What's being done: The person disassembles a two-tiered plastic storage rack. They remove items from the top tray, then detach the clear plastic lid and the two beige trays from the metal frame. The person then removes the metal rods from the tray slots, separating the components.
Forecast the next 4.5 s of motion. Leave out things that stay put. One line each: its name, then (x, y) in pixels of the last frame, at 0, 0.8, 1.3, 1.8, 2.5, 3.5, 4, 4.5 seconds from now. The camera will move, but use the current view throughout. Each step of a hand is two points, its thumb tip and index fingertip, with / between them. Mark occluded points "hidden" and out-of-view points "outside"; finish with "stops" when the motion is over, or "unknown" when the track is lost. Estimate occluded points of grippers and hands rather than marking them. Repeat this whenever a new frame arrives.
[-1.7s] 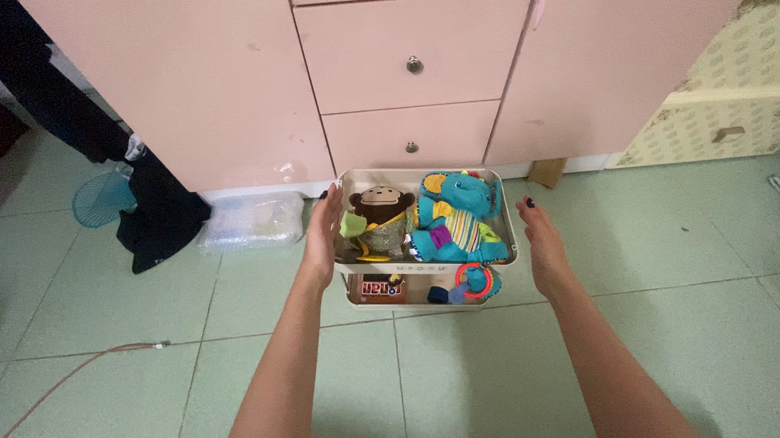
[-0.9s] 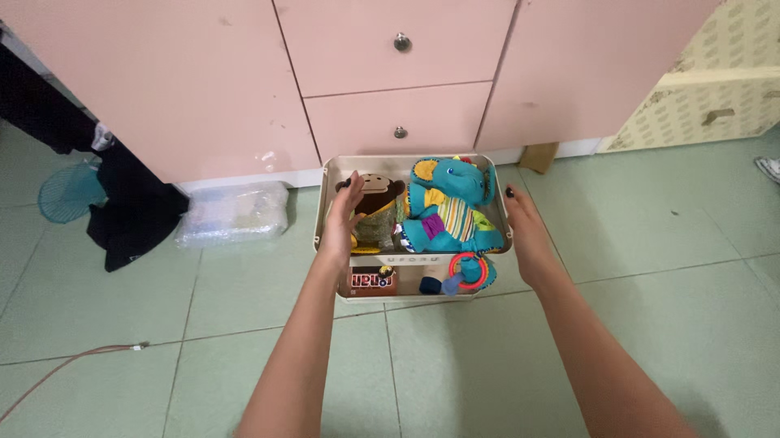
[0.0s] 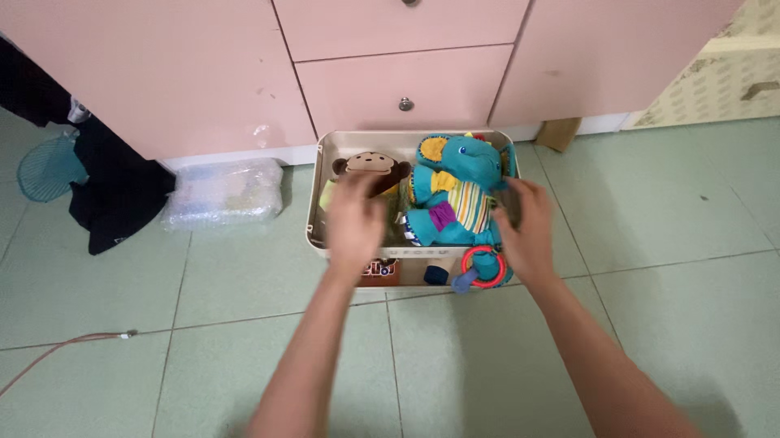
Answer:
teal plush elephant: (466, 202) (466, 202) (466, 202) (466, 202) (466, 202) (466, 202) (479, 193) (549, 172)
left hand: (374, 201)/(375, 172) (321, 213)/(319, 198) (313, 175)/(332, 185) (313, 169)/(332, 181) (317, 199)/(325, 185) (425, 215)/(409, 197) (452, 215)/(434, 199) (493, 200)/(476, 161)
right hand: (497, 214)/(511, 183) (530, 200)/(518, 201) (531, 165)/(518, 181) (530, 162)/(516, 170) (531, 186)/(521, 195) (471, 199)/(498, 179) (469, 207)/(481, 193) (515, 198)/(522, 168)

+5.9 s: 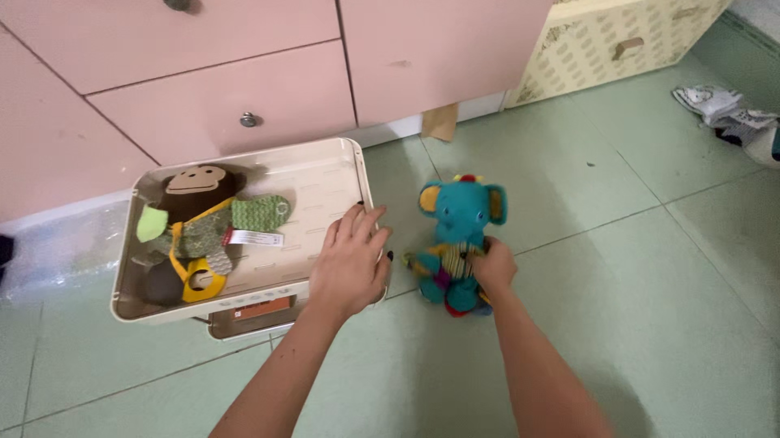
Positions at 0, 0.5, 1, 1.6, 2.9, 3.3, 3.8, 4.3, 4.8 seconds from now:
teal plush elephant: (457, 249) (470, 231) (449, 241) stops
brown and green plush monkey: (201, 231) (201, 231) (201, 231) (227, 230) (495, 211) (515, 259) (513, 280) (510, 274) (510, 274)
left hand: (383, 260)/(385, 234) (385, 257)/(387, 233) (398, 260)/(386, 226) (183, 258)/(156, 232) (192, 254)/(183, 244) (192, 254)/(185, 242) (190, 256)/(183, 245) (192, 256)/(183, 249) (203, 258)/(185, 248)
right hand: (467, 255)/(481, 241) (470, 269)/(470, 237) (348, 168)/(340, 135) (262, 242)/(291, 199) (516, 223)/(525, 217) (528, 289)/(559, 289) (468, 290)/(481, 271) (445, 219)/(448, 197) (341, 292)/(336, 266)

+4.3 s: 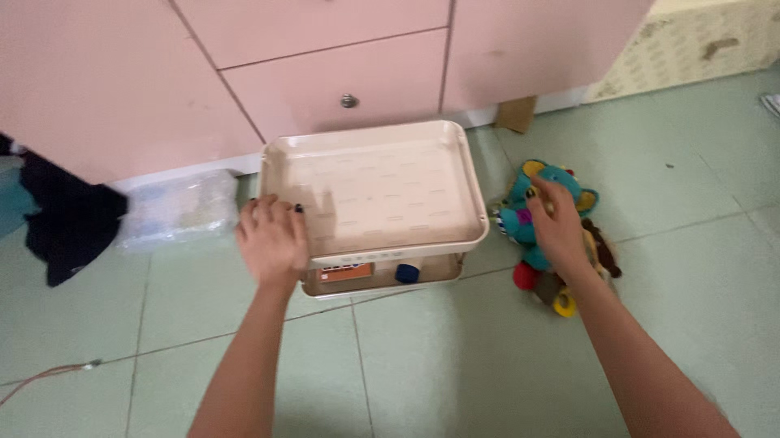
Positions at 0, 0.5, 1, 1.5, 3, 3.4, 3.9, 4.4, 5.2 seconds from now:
beige two-tier storage rack: (378, 212) (378, 212) (375, 223) (378, 241) (385, 215) (387, 215) (384, 215) stops
cream lotion tube with blue cap: (409, 269) (409, 269) (409, 269) (409, 269) (421, 255) (430, 252) (472, 253) (543, 256) (512, 249)
left hand: (297, 213)/(286, 206) (306, 215)/(288, 206) (325, 267)/(289, 221) (309, 257)/(285, 253) (304, 186)/(290, 177) (305, 186)/(289, 176) (305, 182)/(288, 171) (298, 183)/(280, 172) (290, 182)/(275, 176)
right hand: (530, 202)/(533, 182) (428, 259)/(425, 235) (436, 259)/(444, 249) (452, 247)/(464, 231) (402, 265)/(438, 242) (422, 247)/(433, 236) (524, 271)/(485, 232) (539, 287)/(555, 251) (527, 296)/(553, 265)

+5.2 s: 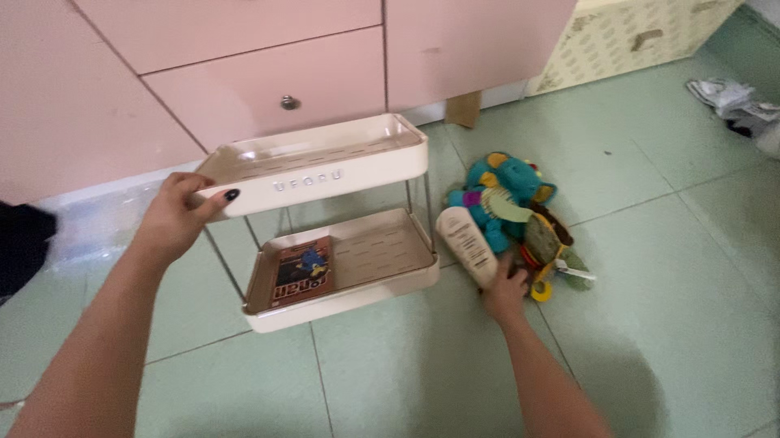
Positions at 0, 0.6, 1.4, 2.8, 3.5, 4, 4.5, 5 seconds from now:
beige two-tier storage rack: (327, 220) (330, 227) (315, 229) (325, 226) (321, 234) (316, 249) (313, 257) (313, 257)
cream lotion tube with blue cap: (469, 247) (440, 286) stops
orange Conan comic book: (301, 271) (301, 271) (286, 284) (488, 232) (315, 367) stops
clear plastic tray: (310, 150) (310, 150) (310, 150) (310, 150) (310, 150) (310, 150) (310, 150) (324, 229)
left hand: (226, 197)/(211, 192) (238, 205)/(220, 195) (240, 207)/(224, 202) (239, 204)/(216, 195) (239, 222)/(218, 205) (248, 291)/(225, 293) (234, 298)/(210, 267) (218, 270)/(206, 239)
right hand: (487, 293)/(509, 260) (372, 256)/(375, 228) (316, 287)/(336, 292) (553, 229)/(548, 234) (500, 167)/(496, 166) (427, 222)/(436, 208) (414, 238)/(431, 195) (437, 244)/(435, 210)

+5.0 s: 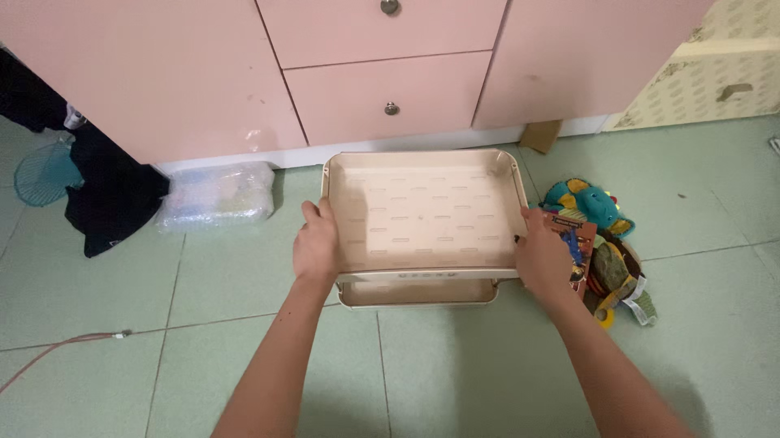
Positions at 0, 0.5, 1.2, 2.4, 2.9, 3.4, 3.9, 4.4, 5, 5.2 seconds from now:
clear plastic tray: (422, 213) (425, 210) (423, 206) (428, 206) (425, 209) (427, 212) (426, 207) (419, 191) (318, 158) (269, 179)
left hand: (327, 235)/(323, 206) (324, 240)/(322, 220) (326, 235)/(323, 216) (453, 276)/(440, 252) (447, 265)/(443, 268) (456, 255)/(445, 242) (408, 241)/(393, 221) (378, 236)/(358, 216) (287, 251)/(257, 248) (248, 271)/(220, 268)
right hand: (524, 241)/(526, 211) (530, 233)/(533, 210) (526, 229)/(532, 218) (533, 227)/(532, 212) (514, 273)/(517, 261) (515, 245)/(541, 247) (520, 228)/(541, 232) (521, 223)/(541, 227) (405, 248)/(427, 243) (359, 260)/(381, 255)

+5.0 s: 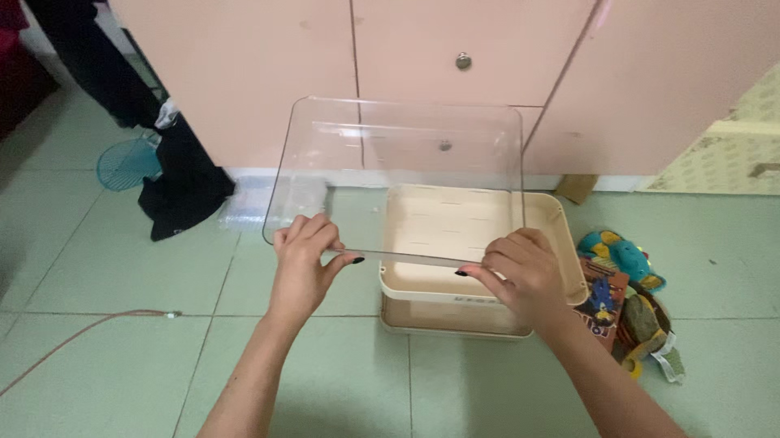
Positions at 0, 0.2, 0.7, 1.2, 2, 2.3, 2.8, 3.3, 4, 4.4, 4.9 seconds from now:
beige two-tier storage rack: (475, 262) (475, 262) (475, 262) (475, 262) (475, 262) (475, 262) (475, 262) (474, 266) (476, 265) (479, 279) (469, 269)
clear plastic tray: (400, 183) (354, 195) (266, 245) (288, 289) (311, 290) (311, 291) (296, 297) stops
left hand: (358, 259)/(335, 252) (318, 273)/(297, 266) (239, 315)/(219, 309) (261, 347)/(249, 341) (284, 347)/(280, 341) (288, 353)/(283, 340) (369, 298)/(355, 270) (415, 299)/(383, 259) (410, 272)/(389, 248) (411, 238)/(390, 246) (411, 207)/(390, 219)
right hand: (463, 271)/(484, 268) (420, 275)/(441, 274) (329, 309)/(349, 305) (347, 342)/(362, 339) (381, 340)/(381, 333) (378, 344)/(370, 326) (436, 326)/(425, 311) (557, 313)/(580, 276) (550, 295)/(569, 264) (555, 266)/(569, 254) (507, 313)/(509, 293)

